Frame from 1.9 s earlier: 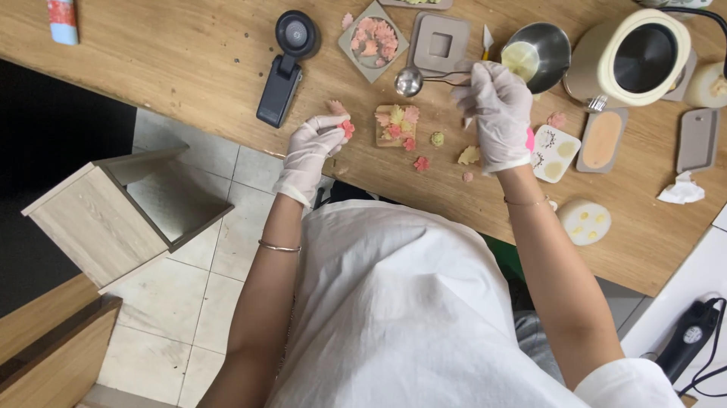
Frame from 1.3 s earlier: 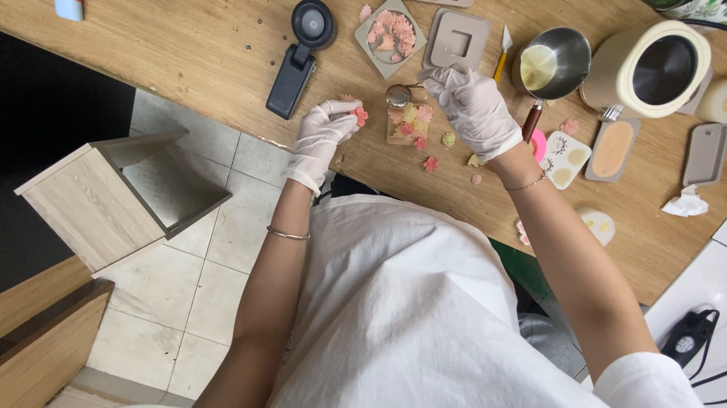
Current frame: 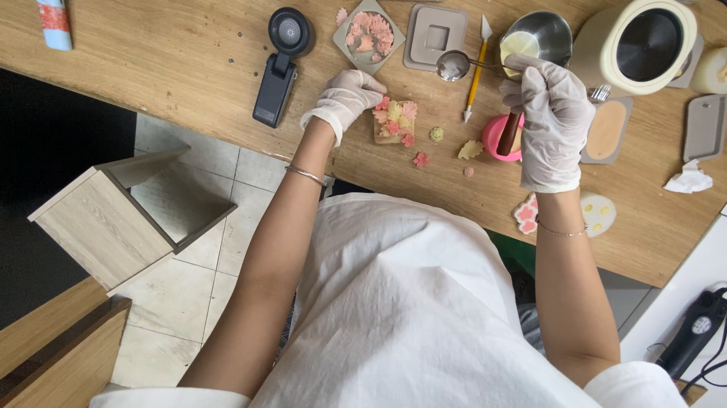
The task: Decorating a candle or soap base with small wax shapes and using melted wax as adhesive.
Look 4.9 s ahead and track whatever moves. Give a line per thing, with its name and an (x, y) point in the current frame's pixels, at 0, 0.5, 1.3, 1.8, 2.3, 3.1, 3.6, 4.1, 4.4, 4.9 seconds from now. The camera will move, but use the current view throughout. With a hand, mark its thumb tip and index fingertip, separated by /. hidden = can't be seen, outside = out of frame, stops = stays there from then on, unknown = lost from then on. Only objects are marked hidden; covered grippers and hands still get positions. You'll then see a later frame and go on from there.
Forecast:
small metal spoon: (457, 66) (463, 68) (554, 21) (560, 28) (556, 32) (560, 35) (559, 38) (552, 41) (553, 43) (542, 46)
left hand: (381, 98)/(380, 92) (381, 98)/(381, 92) (382, 99)/(383, 90) (379, 96)/(379, 95) (383, 97)/(377, 99) (380, 99)/(373, 102) (381, 99)/(370, 103) (384, 102)/(375, 99) stops
right hand: (529, 70)/(515, 63) (538, 76)/(525, 67) (646, 49)/(615, 49) (647, 52)/(621, 51) (639, 55)/(616, 50) (642, 58)/(617, 55) (640, 59)/(616, 54) (629, 57)/(612, 52) (631, 56)/(612, 52) (601, 49)/(591, 47)

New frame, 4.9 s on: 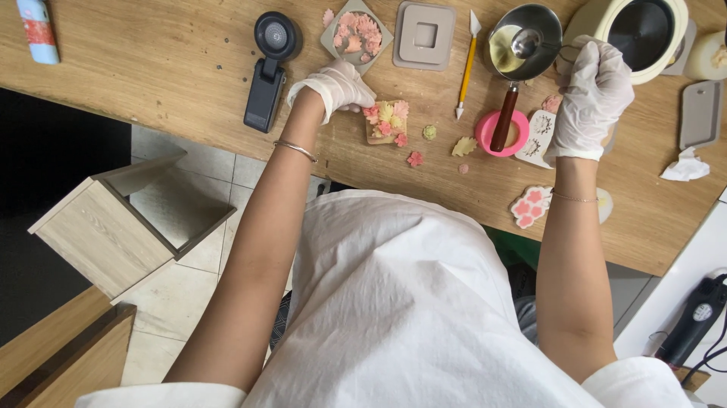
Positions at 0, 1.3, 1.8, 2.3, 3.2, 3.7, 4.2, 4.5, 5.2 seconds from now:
small metal spoon: (529, 43) (526, 48) (526, 48) (528, 49) (515, 53) (527, 44) (409, 79) (434, 67) (487, 53)
coral-pink wax flower: (370, 113) (369, 107) (372, 109) (373, 110) (372, 109) (370, 102) (365, 101) (373, 100) (363, 91)
left hand: (371, 104)/(370, 100) (371, 115)/(365, 94) (372, 116)/(370, 104) (371, 117)/(369, 104) (371, 116)/(372, 103) (365, 104)/(365, 98) (364, 102)/(359, 104) (371, 103)/(365, 100) (385, 92)/(370, 69)
right hand: (588, 44)/(579, 43) (592, 58)/(579, 53) (594, 59)/(581, 54) (594, 58)/(582, 53) (567, 50)/(556, 51) (600, 55)/(581, 54) (488, 72)/(471, 71) (514, 70)/(496, 69) (579, 64)/(553, 63)

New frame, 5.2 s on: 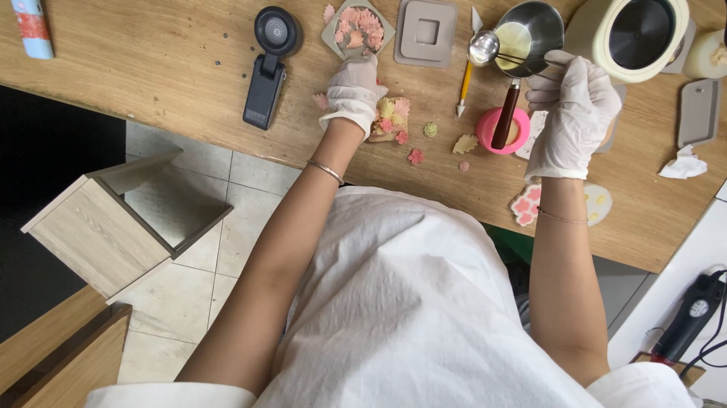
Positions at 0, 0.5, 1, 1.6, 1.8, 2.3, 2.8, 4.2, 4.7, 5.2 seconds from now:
small metal spoon: (487, 48) (437, 61) (370, 83) (368, 87) (369, 86) (369, 97) (424, 46) (546, 33) (545, 35) (536, 39)
coral-pink wax flower: (362, 87) (354, 80) (321, 110) (322, 113) (322, 112) (330, 108) (370, 99) (370, 106) stops
left hand: (383, 88)/(368, 65) (356, 85)/(352, 80) (319, 116)/(316, 110) (319, 120)/(315, 114) (320, 119)/(316, 113) (329, 114)/(328, 107) (367, 102)/(365, 94) (371, 111)/(367, 99) (371, 111)/(366, 99) (368, 79)/(363, 91)
right hand: (580, 59)/(554, 58) (519, 55)/(501, 56) (418, 66)/(414, 70) (402, 76)/(397, 71) (410, 68)/(409, 73) (400, 89)/(396, 80) (498, 44)/(481, 45) (627, 50)/(601, 49) (624, 51)/(600, 49) (611, 52)/(594, 48)

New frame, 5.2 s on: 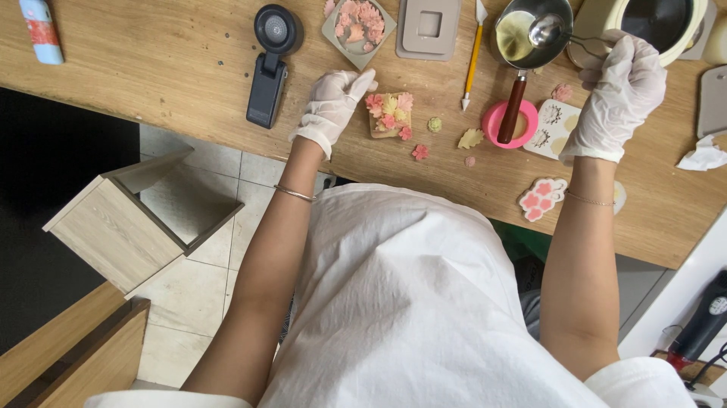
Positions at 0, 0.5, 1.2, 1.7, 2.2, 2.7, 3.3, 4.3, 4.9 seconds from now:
small metal spoon: (548, 31) (547, 29) (548, 31) (550, 32) (533, 56) (531, 35) stops
left hand: (374, 77)/(370, 89) (371, 78)/(372, 99) (372, 78)/(374, 99) (371, 81)/(371, 100) (339, 92)/(349, 88) (382, 159)/(387, 149) (366, 147)/(358, 128) (371, 168)/(369, 144) (370, 170)/(367, 154)
right hand: (628, 43)/(610, 38) (628, 42)/(610, 38) (625, 44)/(608, 40) (625, 40)/(609, 39) (592, 56)/(580, 57) (519, 139)/(524, 129) (428, 170)/(441, 154) (420, 147)/(444, 135) (472, 168)/(487, 161)

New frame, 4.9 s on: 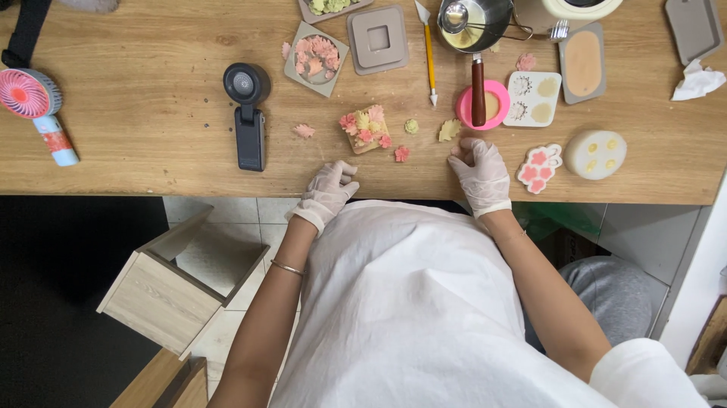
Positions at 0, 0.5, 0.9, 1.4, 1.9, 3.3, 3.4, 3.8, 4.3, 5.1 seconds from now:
small metal spoon: (459, 18) (459, 18) (459, 18) (459, 18) (459, 18) (459, 18) (459, 18) (459, 18) (446, 27) (471, 27)
coral-pink wax flower: (401, 153) (401, 153) (385, 173) (348, 149) stops
left hand: (356, 185)/(350, 171) (358, 185)/(354, 174) (370, 180)/(369, 170) (344, 152)/(345, 143) (346, 146)/(344, 140) (331, 136)/(336, 138) (331, 135)/(337, 137) (331, 137)/(340, 138) (339, 146)/(342, 140) (326, 149)/(328, 141)
right hand: (451, 159)/(463, 149) (405, 173)/(410, 150) (386, 184)/(392, 171) (395, 181)/(396, 165) (398, 182)/(398, 169) (594, 85)/(592, 79) (586, 94)/(586, 87) (531, 60)/(547, 44) (511, 25)/(530, 22) (523, 9)/(517, 5)

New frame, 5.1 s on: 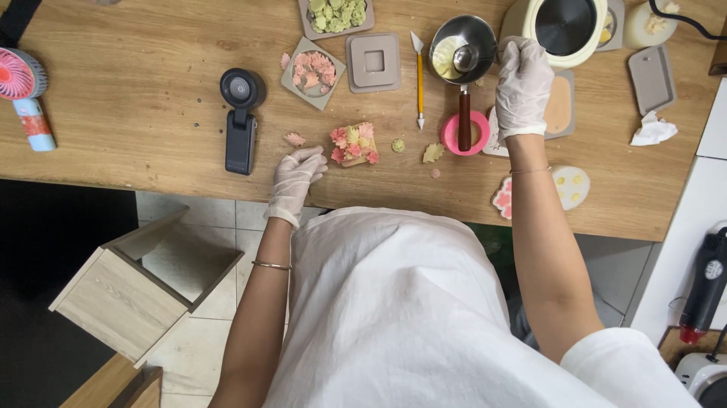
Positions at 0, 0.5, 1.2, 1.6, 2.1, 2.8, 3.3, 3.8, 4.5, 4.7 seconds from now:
small metal spoon: (468, 58) (447, 59) (394, 86) (306, 152) (294, 159) (307, 156) (313, 159) (310, 161) (296, 93) (366, 76)
coral-pink wax flower: (337, 154) (336, 154) (326, 159) (310, 182) (291, 196) (290, 197) (291, 196) (295, 196) (331, 154) (332, 154)
left hand: (319, 157)/(321, 149) (336, 158)/(335, 154) (324, 162)/(324, 158) (307, 185)/(308, 180) (290, 198)/(289, 192) (291, 199)/(290, 194) (291, 198)/(290, 192) (294, 197)/(293, 190) (329, 155)/(329, 151) (329, 154)/(330, 151)
right hand: (512, 48)/(507, 44) (480, 49)/(477, 47) (486, 59)/(466, 63) (325, 93)/(323, 101) (264, 125)/(274, 138) (279, 161)/(279, 157) (313, 162)/(286, 161) (311, 159)/(286, 164) (375, 50)/(365, 55) (471, 45)/(462, 51)

